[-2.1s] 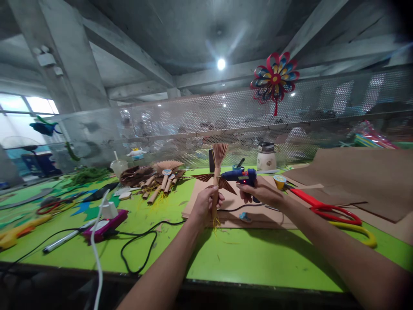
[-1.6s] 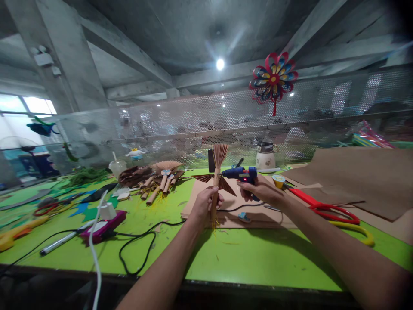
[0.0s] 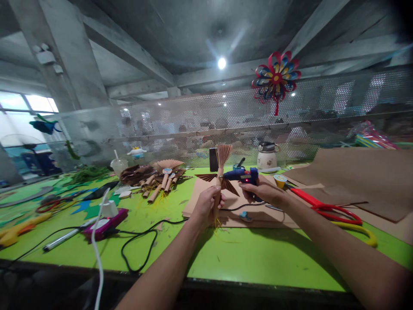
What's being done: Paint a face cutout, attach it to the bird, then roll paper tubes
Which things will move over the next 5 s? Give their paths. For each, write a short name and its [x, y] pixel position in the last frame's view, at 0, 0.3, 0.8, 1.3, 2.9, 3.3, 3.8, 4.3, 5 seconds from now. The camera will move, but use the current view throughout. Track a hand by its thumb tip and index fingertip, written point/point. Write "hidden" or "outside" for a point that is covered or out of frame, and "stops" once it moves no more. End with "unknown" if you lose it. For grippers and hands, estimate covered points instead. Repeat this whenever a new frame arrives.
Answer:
brown pleated paper bird: [219, 179] [220, 179] [220, 179] [220, 180] [211, 179] [210, 179] [214, 179] [217, 181] [217, 182]
blue hot glue gun: [246, 175] [248, 173] [247, 174] [246, 176] [254, 175] [236, 181] [234, 189] [237, 187] [237, 187]
left hand: [222, 188]/[223, 194] [222, 188]/[224, 193] [222, 187]/[224, 194] [222, 187]/[223, 193] [212, 184]/[216, 186] [211, 183]/[215, 187] [214, 184]/[219, 186] [217, 185]/[222, 188] [217, 186]/[222, 190]
right hand: [239, 186]/[246, 196] [240, 183]/[248, 194] [240, 186]/[248, 194] [240, 187]/[247, 193] [250, 180]/[254, 180] [238, 186]/[241, 181] [246, 191]/[252, 197] [249, 217]/[257, 219] [245, 214]/[249, 217]

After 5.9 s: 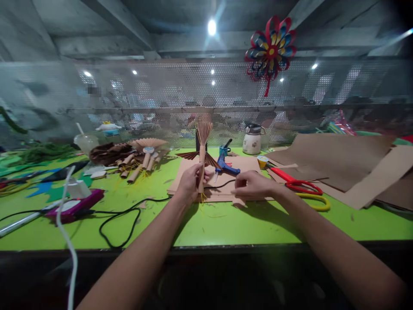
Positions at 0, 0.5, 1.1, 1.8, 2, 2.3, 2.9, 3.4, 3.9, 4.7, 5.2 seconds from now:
brown pleated paper bird: [202, 158] [203, 158] [210, 161] [211, 163] [207, 165] [208, 164] [219, 165] [224, 170] [203, 164] [207, 163] [216, 163]
blue painted face cutout: hidden hidden [239, 185] [223, 185] [220, 182] [222, 183] [225, 197] [226, 197] [218, 179] [226, 169] [231, 168]
left hand: [202, 163]/[207, 166] [203, 164]/[208, 166] [209, 168]/[213, 172] [222, 181]/[217, 176] [219, 179]/[214, 175] [221, 177]/[215, 173] [228, 187]/[223, 180] [229, 191]/[225, 182] [215, 176]/[210, 172] [220, 174]/[216, 174] [217, 168]/[218, 170]
right hand: [233, 191]/[239, 192] [241, 198]/[242, 200] [238, 179]/[243, 188] [224, 180]/[228, 188] [224, 179]/[227, 188] [225, 180]/[229, 186] [227, 194]/[234, 198] [228, 194]/[233, 197] [222, 183]/[226, 186] [228, 172]/[231, 177] [237, 170]/[238, 173]

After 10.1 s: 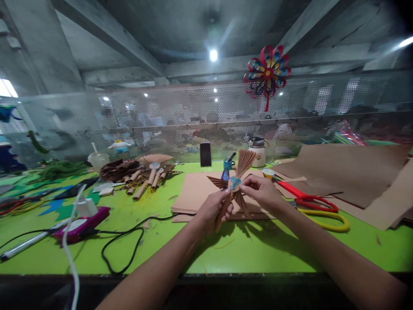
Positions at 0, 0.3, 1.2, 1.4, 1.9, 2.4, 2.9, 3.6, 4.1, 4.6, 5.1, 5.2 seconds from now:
brown pleated paper bird: [234, 185] [233, 185] [234, 185] [234, 185] [228, 183] [221, 181] [221, 181] [223, 182] stops
blue painted face cutout: [235, 183] [234, 184] [235, 183] [235, 183] [229, 179] [221, 175] [221, 175] [223, 176] [221, 176] [224, 175] stops
left hand: [231, 189]/[231, 200] [232, 189]/[232, 199] [231, 189]/[232, 200] [231, 189]/[232, 200] [225, 185]/[230, 194] [220, 183]/[224, 192] [226, 193]/[224, 194] [229, 193]/[227, 194] [228, 193]/[225, 194] [230, 193]/[227, 193] [230, 193]/[230, 193] [231, 192]/[231, 192]
right hand: [240, 187]/[242, 191] [240, 186]/[243, 191] [240, 186]/[243, 191] [240, 186]/[243, 191] [239, 186]/[242, 190] [231, 204]/[227, 185] [240, 186]/[237, 183] [243, 181]/[242, 180] [240, 185]/[236, 185] [239, 186]/[237, 187] [241, 184]/[244, 187] [242, 184]/[246, 187]

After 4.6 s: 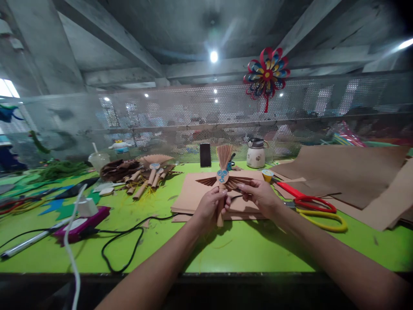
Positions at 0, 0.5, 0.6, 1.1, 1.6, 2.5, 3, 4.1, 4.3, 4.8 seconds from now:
brown pleated paper bird: [223, 182] [223, 182] [223, 182] [224, 182] [225, 183] [228, 183] [227, 183] [213, 178] stops
blue painted face cutout: [223, 176] [223, 176] [224, 177] [224, 176] [225, 178] [229, 179] [228, 178] [213, 173] stops
left hand: [229, 193]/[226, 194] [229, 193]/[228, 193] [229, 193]/[230, 193] [229, 193]/[229, 194] [232, 194]/[233, 194] [233, 196]/[231, 197] [231, 194]/[231, 196] [223, 185]/[222, 187] [224, 184]/[223, 185] [222, 180]/[225, 186]
right hand: [237, 186]/[236, 187] [240, 185]/[243, 187] [240, 185]/[244, 187] [242, 184]/[244, 185] [233, 190]/[228, 188] [238, 190]/[235, 187] [238, 191]/[232, 185] [223, 207]/[227, 213] [217, 219]/[221, 224] [221, 216]/[223, 224]

